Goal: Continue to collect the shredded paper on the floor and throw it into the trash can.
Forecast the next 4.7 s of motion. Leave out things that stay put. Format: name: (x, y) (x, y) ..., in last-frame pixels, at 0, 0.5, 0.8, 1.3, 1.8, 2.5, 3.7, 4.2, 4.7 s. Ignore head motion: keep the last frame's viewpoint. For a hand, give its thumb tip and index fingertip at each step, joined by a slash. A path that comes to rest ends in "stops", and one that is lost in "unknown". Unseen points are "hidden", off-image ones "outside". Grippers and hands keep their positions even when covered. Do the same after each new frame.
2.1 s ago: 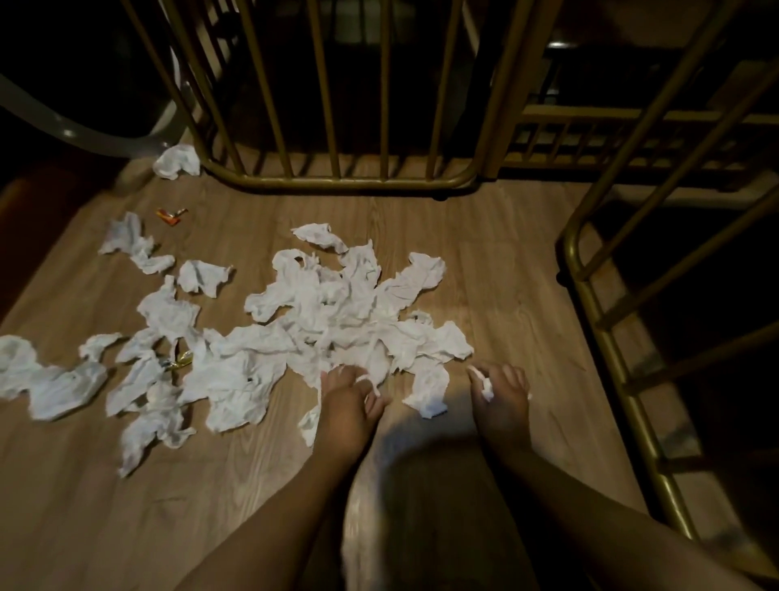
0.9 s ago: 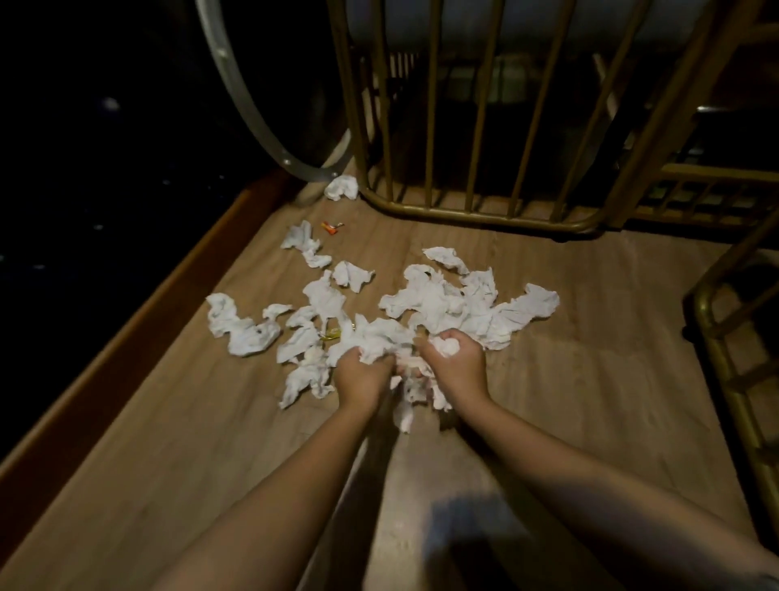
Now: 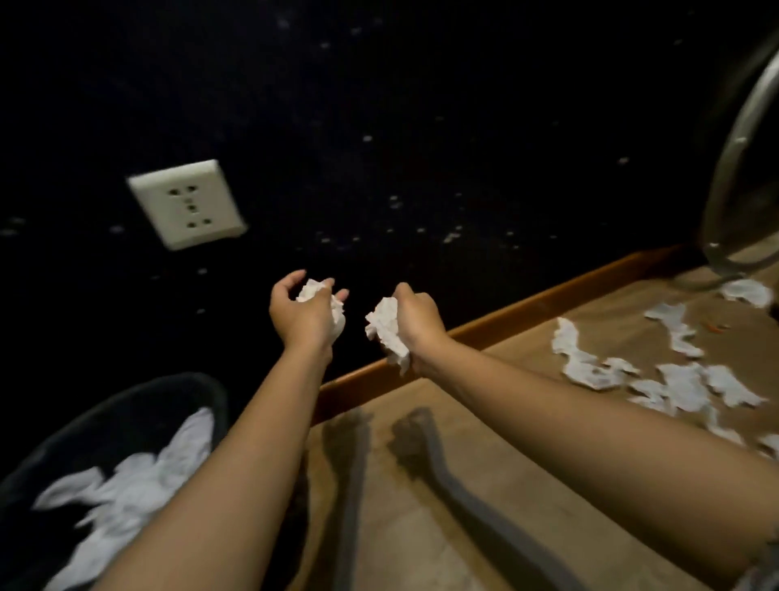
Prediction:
handful of white tissue scraps: (321, 305) (106, 447) hidden hidden hidden hidden hidden hidden hidden
handful of white tissue scraps: (387, 329) (184, 395) (149, 418) (149, 418) hidden hidden hidden hidden hidden
tissue scraps with yellow wrapper: (639, 424) (639, 424) (639, 424) (639, 424) (639, 424) (639, 424) (656, 456) (630, 452) (540, 292)
wad of white tissue scraps: hidden hidden hidden hidden (707, 488) (707, 488) (746, 492) (723, 545) (626, 335)
left hand: (329, 285)/(306, 275) (91, 430)/(93, 433) (76, 426)/(56, 416) (283, 293)/(283, 291) (528, 316)/(528, 310) (693, 457)/(680, 412) (704, 467)/(676, 461) (669, 457)/(656, 462) (573, 278)/(566, 303)
right hand: (395, 291)/(384, 307) (159, 354)/(175, 370) (123, 399)/(147, 362) (320, 291)/(313, 290) (571, 324)/(571, 304) (752, 555)/(732, 457) (777, 442)/(747, 478) (729, 549)/(714, 511) (606, 338)/(627, 342)

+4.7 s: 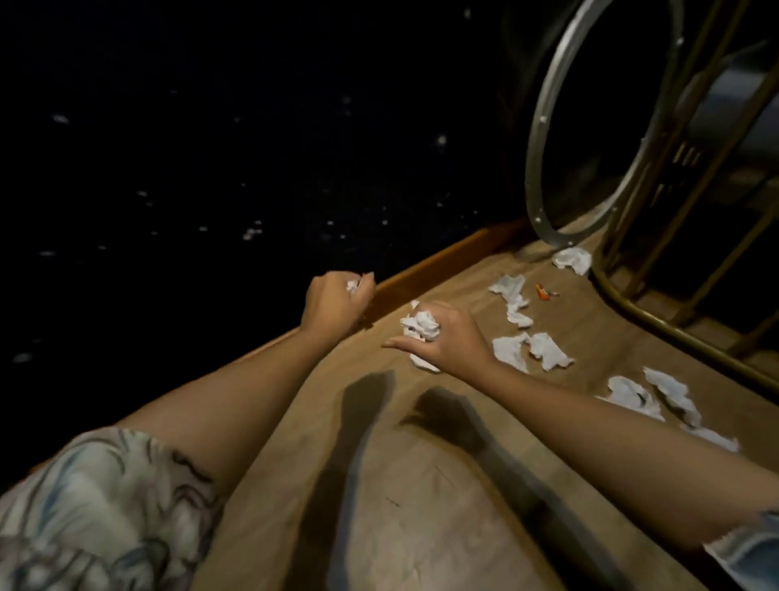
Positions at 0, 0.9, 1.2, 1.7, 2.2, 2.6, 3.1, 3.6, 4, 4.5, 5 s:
tissue scraps with yellow wrapper: (352, 286) outside outside hidden hidden hidden hidden hidden hidden hidden hidden
wad of white tissue scraps: (421, 327) outside outside outside outside hidden hidden hidden hidden hidden hidden
large clump of white tissue: (633, 397) (633, 397) (633, 397) (633, 397) (633, 397) (633, 397) (633, 397) (633, 397) (698, 425) (712, 432) (654, 461)
left hand: (369, 272)/(370, 298) outside outside outside outside (306, 340)/(306, 338) (530, 409)/(538, 411) (639, 485)/(684, 464) (609, 487)/(589, 492) (565, 415)/(584, 403) (535, 478)/(539, 445)
right hand: (386, 337)/(414, 336) outside outside outside (63, 377)/(57, 370) (357, 293)/(355, 300) (676, 415)/(670, 443) (748, 494)/outside (620, 506)/(629, 484) (738, 445)/(709, 445) (639, 493)/(648, 503)

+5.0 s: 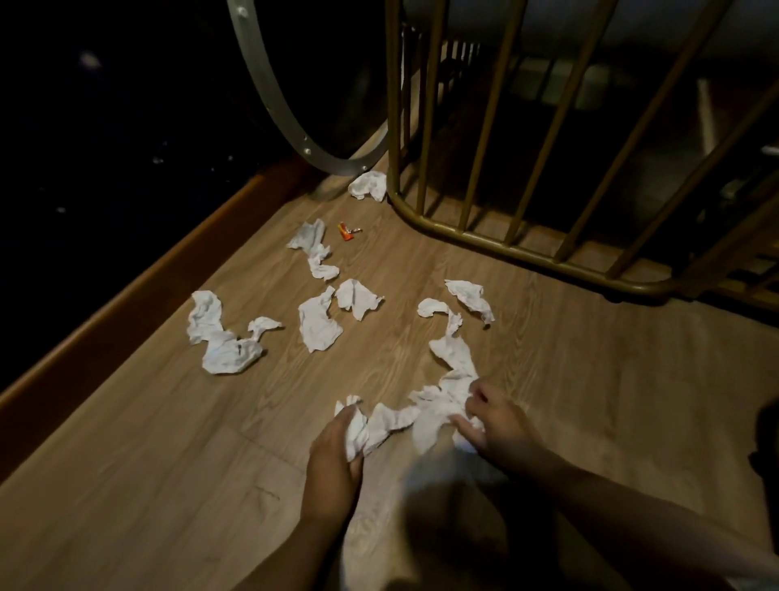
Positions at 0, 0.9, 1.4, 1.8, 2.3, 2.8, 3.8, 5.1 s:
large clump of white tissue: (426, 412) (150, 375) outside hidden hidden hidden hidden hidden
torn white tissue pieces: (329, 316) (329, 316) (329, 316) (329, 316) (329, 316) (329, 316) (329, 316) (291, 350)
small white tissue strips: (467, 300) (467, 300) (467, 300) (467, 300) (467, 300) (467, 300) (467, 300) (363, 319)
left hand: (361, 447)/(357, 411) outside/(14, 378) outside unknown
right hand: (452, 415)/(463, 417) (103, 387)/(91, 387) outside unknown

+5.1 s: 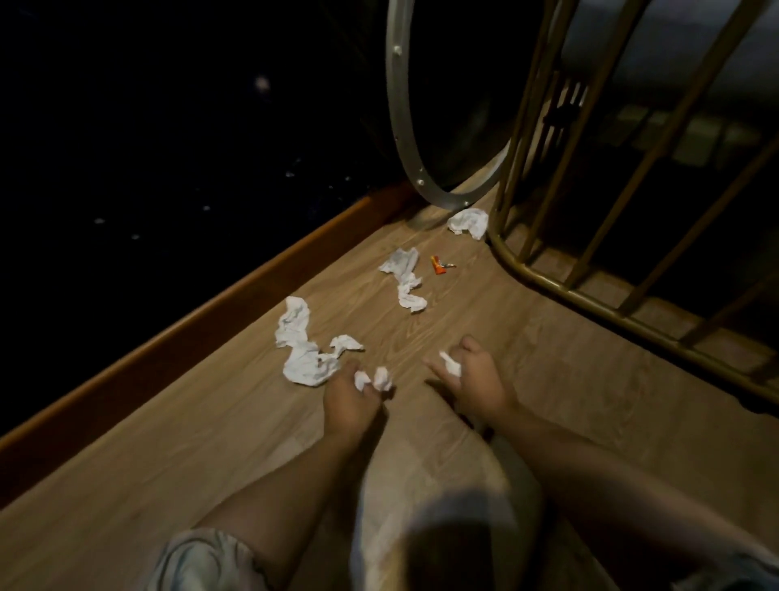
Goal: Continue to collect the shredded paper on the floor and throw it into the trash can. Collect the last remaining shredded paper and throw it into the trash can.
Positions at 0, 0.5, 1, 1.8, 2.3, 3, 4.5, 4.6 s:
torn white tissue pieces: (374, 380) outside outside hidden hidden hidden hidden hidden
small white tissue strips: (450, 364) (140, 385) outside hidden hidden hidden hidden hidden
long crumpled white tissue: (308, 351) (308, 351) (308, 351) (308, 351) (308, 351) (308, 351) (357, 282) (365, 287)
twisted white tissue scrap: (404, 278) (404, 278) (404, 278) (404, 278) (404, 278) (404, 278) (440, 273) (438, 276)
left hand: (376, 376)/(380, 377) outside unknown
right hand: (428, 355)/(447, 365) (94, 356)/(102, 364) outside unknown

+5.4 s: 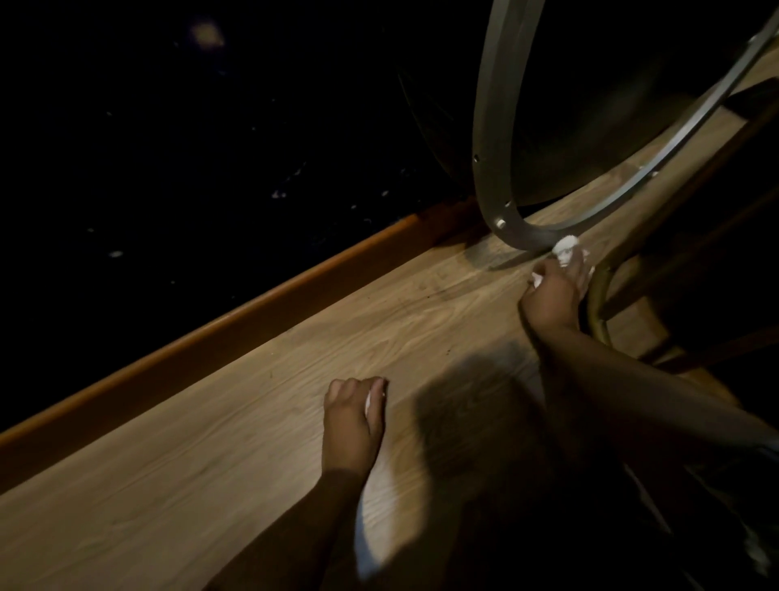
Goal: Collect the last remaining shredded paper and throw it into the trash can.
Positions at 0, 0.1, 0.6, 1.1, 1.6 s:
long crumpled white tissue: (369, 401) (373, 404) (297, 381) outside outside
twisted white tissue scrap: (537, 280) (534, 287) (391, 315) outside hidden
crumpled white tissue ball: (566, 252) (567, 264) (397, 320) outside hidden
left hand: (382, 383)/(386, 377) (379, 387)/(380, 371) (295, 389)/(306, 374) outside unknown
right hand: (534, 280)/(538, 268) (533, 284)/(544, 264) (393, 320)/(389, 314) outside unknown

